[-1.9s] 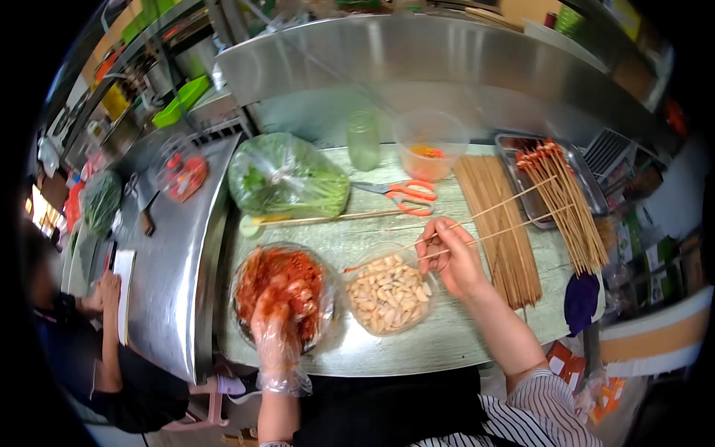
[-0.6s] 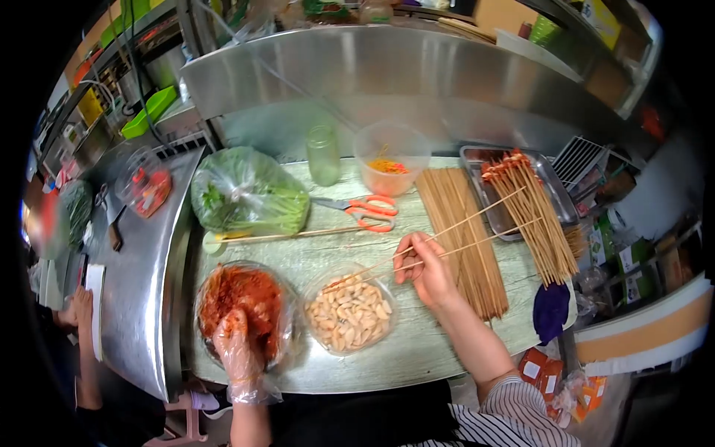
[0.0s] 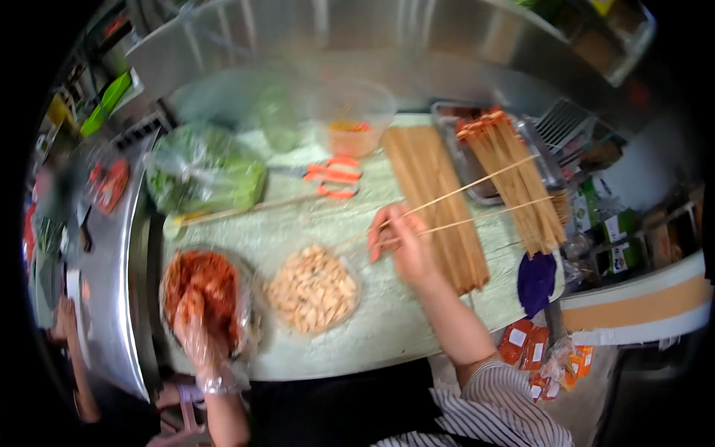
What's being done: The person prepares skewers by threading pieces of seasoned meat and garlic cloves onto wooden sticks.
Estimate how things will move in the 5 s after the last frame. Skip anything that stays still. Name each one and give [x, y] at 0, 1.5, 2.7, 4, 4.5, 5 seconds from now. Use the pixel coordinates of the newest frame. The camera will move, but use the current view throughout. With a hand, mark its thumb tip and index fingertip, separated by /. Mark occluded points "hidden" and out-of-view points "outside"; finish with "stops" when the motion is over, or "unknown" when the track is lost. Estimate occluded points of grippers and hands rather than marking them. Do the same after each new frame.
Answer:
pair of wooden skewers: [430, 218] [403, 205] [401, 227] [410, 250] [408, 248] [421, 231]
piece of red seasoned meat: hidden [244, 305] [252, 276] [249, 274] [250, 275] [238, 287]
peeled garlic clove: hidden [288, 282] [263, 288] [258, 283] [259, 286] [247, 293]
left hand: [193, 298]/[191, 285] [226, 301]/[230, 283] [244, 290]/[257, 269] [247, 290]/[254, 267] [250, 291]/[255, 269] [239, 298]/[243, 275]
right hand: [394, 209]/[378, 225] [339, 218]/[338, 243] [362, 213]/[344, 244] [372, 233]/[353, 253] [380, 227]/[358, 251] [371, 212]/[352, 240]

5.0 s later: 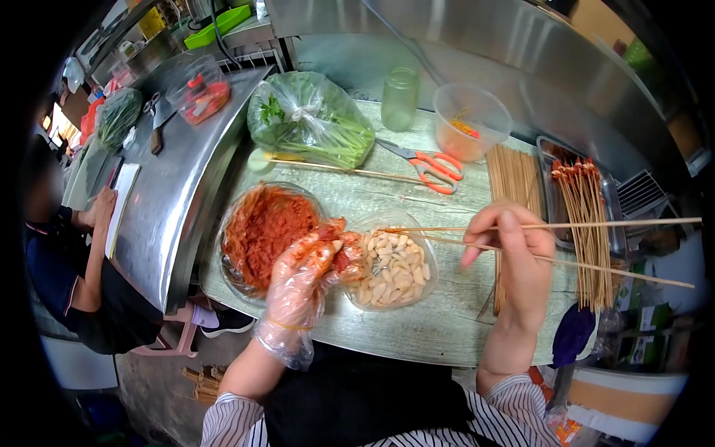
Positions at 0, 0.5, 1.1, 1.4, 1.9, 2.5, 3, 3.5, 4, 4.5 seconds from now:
pair of wooden skewers: [536, 240] [549, 237] [520, 250] [504, 261] [498, 282] [458, 332] [456, 336] [443, 353] [408, 361] [361, 374]
piece of red seasoned meat: [330, 236] [334, 235] [345, 243] [346, 242] [334, 232] [332, 238] [333, 242] [336, 241] [297, 242] [272, 243]
left hand: [329, 247]/[337, 227] [316, 240]/[333, 223] [317, 231]/[346, 219] [320, 227]/[341, 211] [311, 224]/[328, 202] [310, 234]/[328, 212] [315, 242]/[334, 218] [321, 242]/[336, 220] [288, 241]/[290, 219] [263, 244]/[269, 230]
right hand: [503, 209]/[474, 228] [492, 210]/[474, 226] [516, 222]/[476, 245] [493, 235]/[455, 252] [485, 256]/[448, 262] [460, 326]/[431, 309] [460, 335]/[432, 315] [432, 345]/[413, 323] [362, 321]/[356, 300] [297, 306]/[300, 254]

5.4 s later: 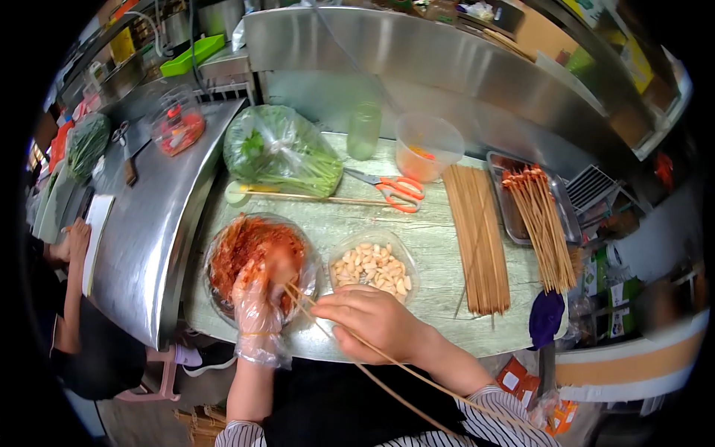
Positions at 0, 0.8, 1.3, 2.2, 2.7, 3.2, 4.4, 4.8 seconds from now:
pair of wooden skewers: [385, 362] [345, 345] [352, 329] [376, 324] [501, 251] [547, 227] hidden hidden
pair of wooden skewers: hidden hidden hidden hidden hidden hidden [493, 216] [433, 240]
piece of red seasoned meat: [278, 279] [267, 266] [253, 264] [251, 263] [424, 170] [525, 178] hidden hidden
left hand: [261, 265]/[264, 255] [260, 262]/[254, 244] [242, 261]/[238, 241] [243, 264]/[236, 247] [253, 261]/[249, 245] [242, 265]/[229, 240] [247, 265]/[237, 240] [233, 265]/[232, 250]
right hand: [339, 326]/[319, 311] [320, 328]/[307, 309] [319, 309]/[307, 294] [312, 299]/[310, 282] [514, 263]/[500, 255] [546, 221]/[538, 216] [495, 205]/[490, 206] [393, 252]/[396, 259]

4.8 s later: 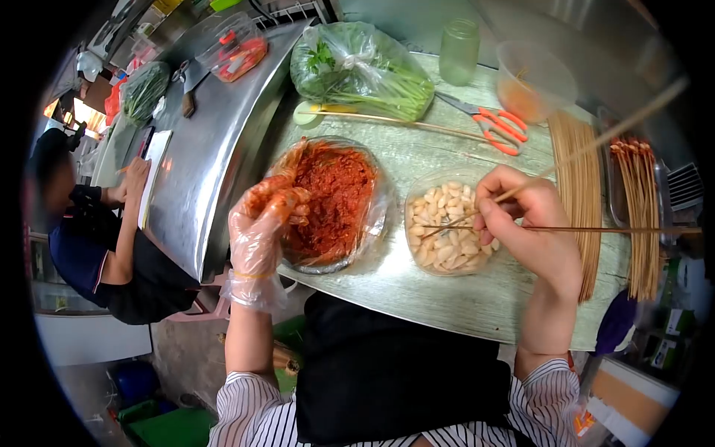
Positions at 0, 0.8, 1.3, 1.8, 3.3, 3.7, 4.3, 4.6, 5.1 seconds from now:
pair of wooden skewers: [542, 201] [559, 240] [581, 250] [586, 254] [591, 249] [594, 253] [600, 244] [596, 228] [575, 227]
piece of red seasoned meat: hidden hidden hidden hidden [328, 185] [327, 184] [316, 185] [316, 185] [330, 202]
left hand: [284, 196]/[285, 178] [329, 235]/[326, 225] [313, 189]/[317, 191] [319, 175]/[313, 161] [337, 177]/[337, 165] [335, 180]/[342, 170] [326, 184]/[334, 171] [324, 190]/[327, 172] [339, 197]/[343, 184]
right hand: [488, 205]/[490, 214] [551, 211]/[533, 229] [566, 223]/[547, 238] [571, 227]/[552, 240] [566, 224]/[551, 235] [567, 226]/[551, 238] [572, 210]/[553, 225] [552, 199]/[540, 214] [507, 221]/[502, 242]

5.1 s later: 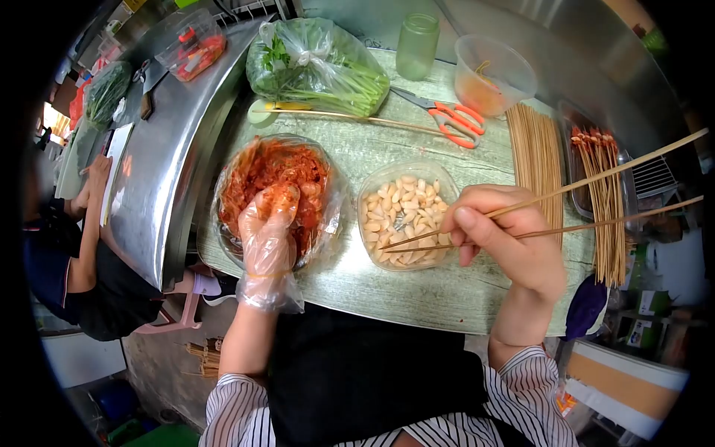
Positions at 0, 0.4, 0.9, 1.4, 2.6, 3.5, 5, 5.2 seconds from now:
pair of wooden skewers: [534, 217] [541, 205] [555, 254] [540, 279] [446, 306] [406, 289] hidden hidden
pair of wooden skewers: hidden hidden hidden hidden hidden hidden [550, 219] [573, 188]
piece of red seasoned meat: [281, 201] [264, 196] [348, 196] [321, 181] [299, 173] [290, 193] hidden hidden
left hand: [290, 196]/[295, 183] [275, 188]/[290, 177] [357, 223]/[357, 190] [285, 177]/[297, 159] [278, 179]/[291, 160] [284, 191]/[272, 174] [217, 203]/[216, 170] [208, 205]/[209, 172]
right hand: [460, 213]/[457, 234] [509, 180]/[488, 210] [544, 227]/[504, 235] [542, 257]/[492, 247] [400, 291]/[398, 272] [341, 251]/[334, 239] [549, 185]/[550, 193] [588, 170]/[580, 172]

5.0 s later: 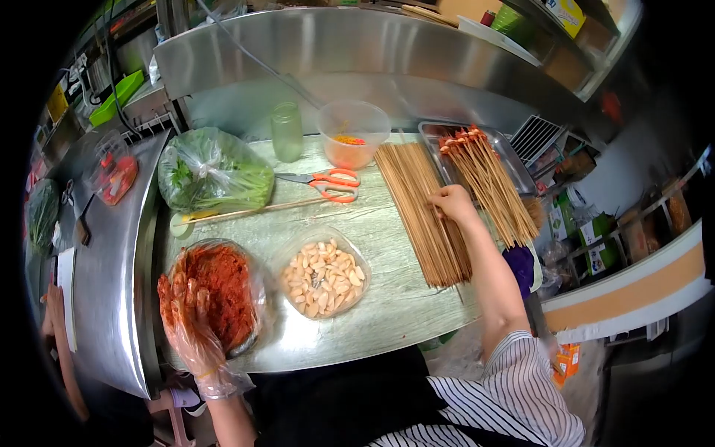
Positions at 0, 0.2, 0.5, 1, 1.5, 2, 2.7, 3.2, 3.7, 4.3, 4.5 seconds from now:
pair of wooden skewers: [442, 223] [441, 192] [391, 192] [370, 247] [367, 252] [381, 249] [386, 251] [394, 248] [395, 248] [334, 220] [324, 225]
piece of red seasoned meat: hidden hidden hidden hidden hidden hidden hidden [212, 289] [207, 284] [218, 284] [224, 275]
left hand: [175, 304]/[164, 280] [169, 307]/[159, 283] [167, 306]/[156, 284] [175, 309]/[169, 295] [225, 317]/[220, 313] [205, 295]/[206, 294] [214, 301]/[217, 295] [213, 288]/[214, 276] [213, 281]/[216, 270] [227, 288]/[215, 255] [235, 291]/[221, 253]
right hand: [429, 199]/[433, 204] [446, 172]/[441, 177] [387, 195]/[383, 197] [328, 263]/[337, 271] [365, 228]/[362, 250] [372, 231]/[368, 250] [375, 235]/[371, 253] [376, 236]/[372, 253] [378, 233]/[374, 252] [342, 190]/[323, 209] [330, 197]/[315, 217]

